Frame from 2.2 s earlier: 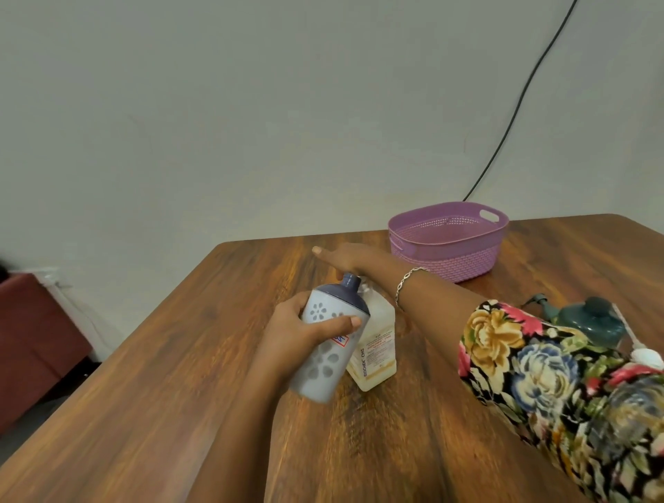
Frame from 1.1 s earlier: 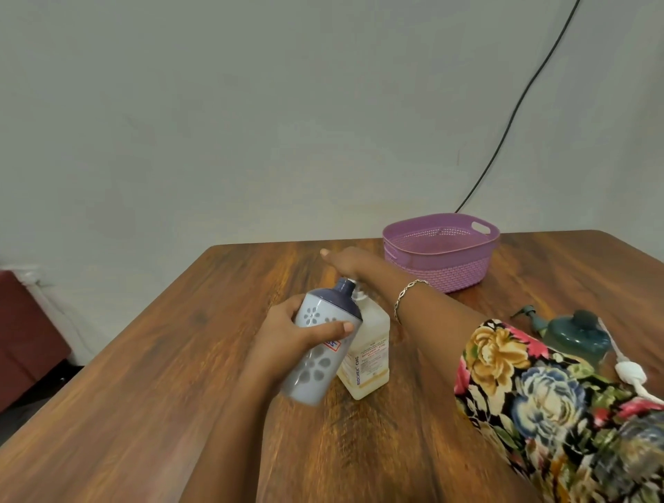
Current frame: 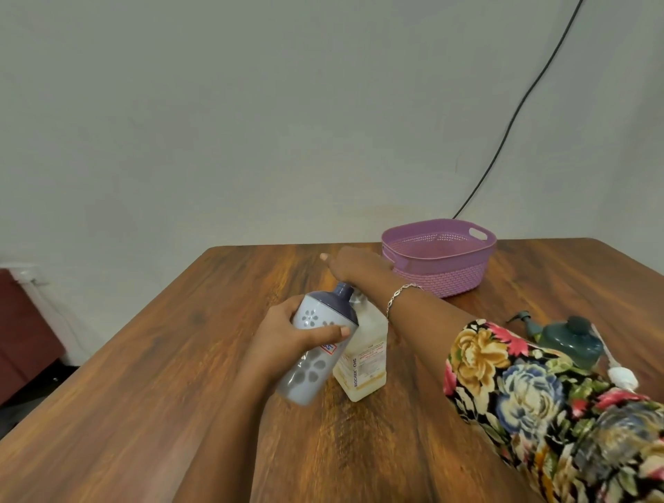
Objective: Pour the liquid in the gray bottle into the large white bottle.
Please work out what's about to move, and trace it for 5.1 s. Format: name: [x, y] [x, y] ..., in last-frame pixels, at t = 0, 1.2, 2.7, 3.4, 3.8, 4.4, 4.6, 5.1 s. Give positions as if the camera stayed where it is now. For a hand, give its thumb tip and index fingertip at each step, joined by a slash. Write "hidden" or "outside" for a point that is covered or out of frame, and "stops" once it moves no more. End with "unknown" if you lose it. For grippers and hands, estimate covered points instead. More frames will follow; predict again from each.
gray bottle with flower pattern: [319, 344] [315, 340] [315, 336] [315, 325] [313, 331] stops
left hand: [348, 332]/[331, 313] [352, 335]/[329, 303] [352, 333]/[328, 300] [352, 326]/[326, 296] [348, 329]/[323, 300] [343, 322]/[317, 281] [343, 330]/[318, 287] [342, 328]/[320, 286]
right hand: [323, 252]/[347, 262] [321, 249]/[337, 275] [321, 251]/[341, 273] [325, 245]/[331, 267] [333, 260]/[338, 276] [333, 250]/[333, 258] [335, 263]/[336, 276] [336, 264]/[338, 273]

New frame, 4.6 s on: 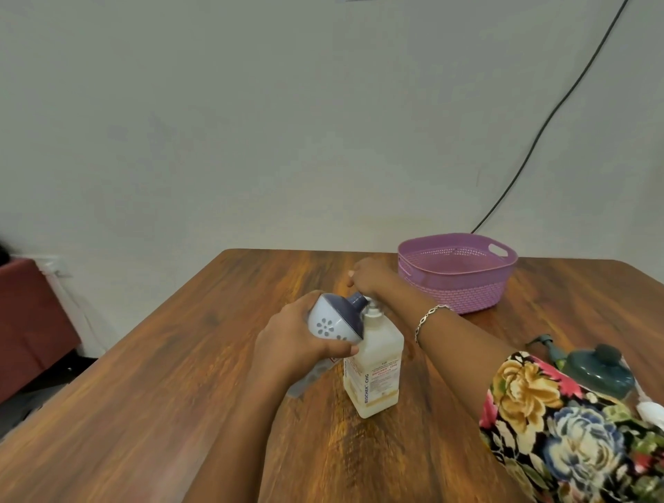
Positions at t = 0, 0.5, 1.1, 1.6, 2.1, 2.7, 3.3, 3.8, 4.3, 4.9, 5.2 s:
right hand: [351, 274]/[352, 286] [352, 275]/[354, 283] [352, 280]/[359, 293] [350, 284]/[355, 293] [353, 272]/[352, 276] [355, 279]/[352, 281] [353, 275]/[352, 284] [356, 284]/[358, 293] [359, 287]/[365, 298] [360, 288]/[364, 298] [359, 261]/[363, 270]

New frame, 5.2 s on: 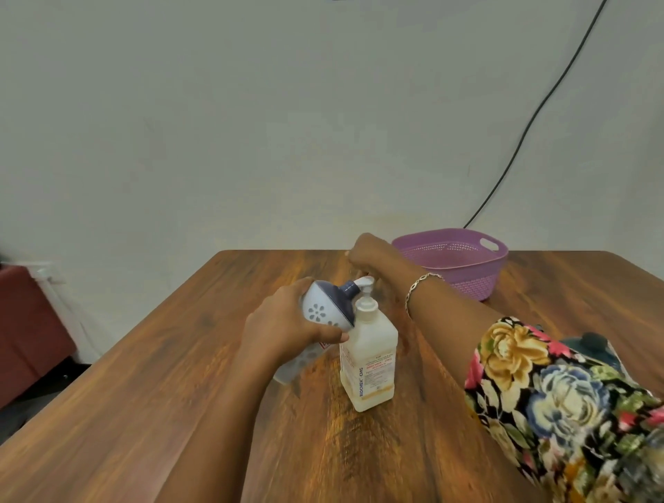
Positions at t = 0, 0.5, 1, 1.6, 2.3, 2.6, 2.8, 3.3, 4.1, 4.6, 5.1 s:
right hand: [351, 258]/[355, 267] [350, 259]/[354, 266] [348, 270]/[347, 282] [353, 271]/[355, 286] [342, 257]/[343, 260] [356, 268]/[353, 269] [350, 258]/[349, 261] [352, 265]/[351, 267] [344, 259]/[339, 261] stops

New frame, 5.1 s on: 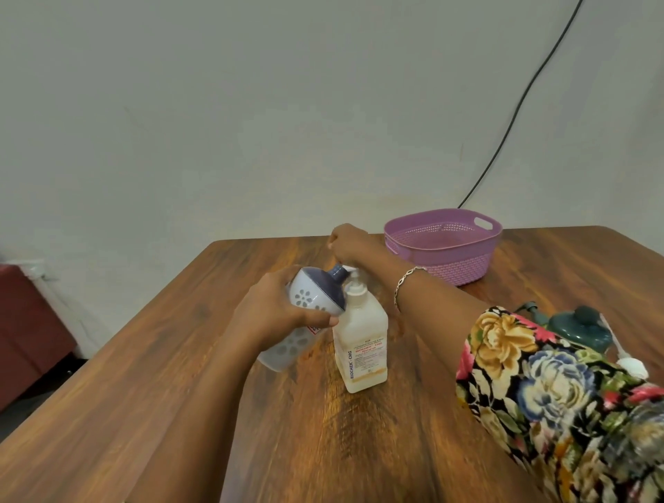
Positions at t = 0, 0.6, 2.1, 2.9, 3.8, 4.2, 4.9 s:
right hand: [336, 248]/[332, 249] [325, 241]/[329, 249] [331, 249]/[337, 258] [331, 248]/[340, 257] [334, 246]/[334, 253] [333, 242]/[336, 252] [331, 240]/[335, 248]

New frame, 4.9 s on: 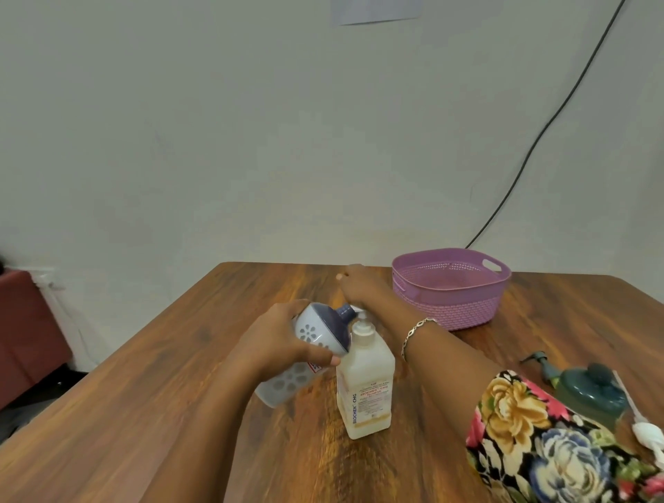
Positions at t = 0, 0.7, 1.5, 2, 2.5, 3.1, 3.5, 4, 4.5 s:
right hand: [340, 274]/[344, 282] [341, 284]/[346, 293] [334, 274]/[340, 286] [333, 278]/[342, 292] [333, 284]/[344, 299] [326, 275]/[338, 288] [330, 280]/[343, 289] stops

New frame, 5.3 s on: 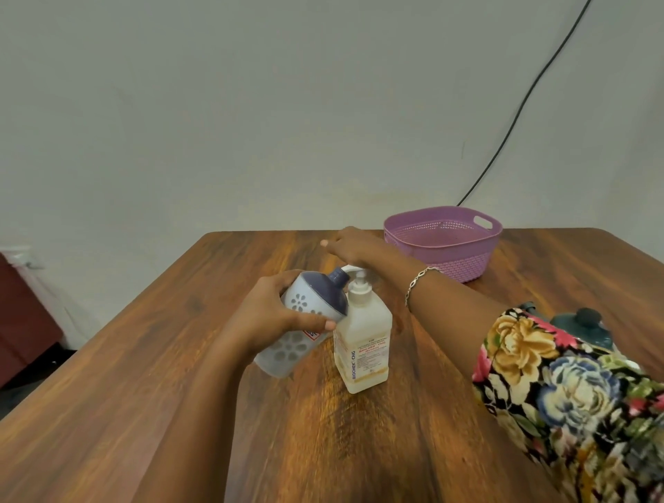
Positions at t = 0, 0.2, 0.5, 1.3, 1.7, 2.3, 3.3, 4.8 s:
gray bottle with flower pattern: [302, 322] [298, 324] [298, 331] [297, 337] [304, 339] stops
left hand: [333, 325]/[324, 288] [329, 329]/[321, 290] [335, 342]/[320, 294] [330, 343]/[319, 298] [345, 350]/[325, 301] [340, 348]/[324, 306] [335, 343]/[326, 304] [335, 342]/[323, 304]
right hand: [320, 241]/[335, 254] [319, 242]/[334, 254] [316, 242]/[335, 250] [312, 233]/[329, 249] [328, 260]/[331, 261] [314, 266]/[327, 270] [307, 259]/[331, 277] [310, 244]/[337, 273]

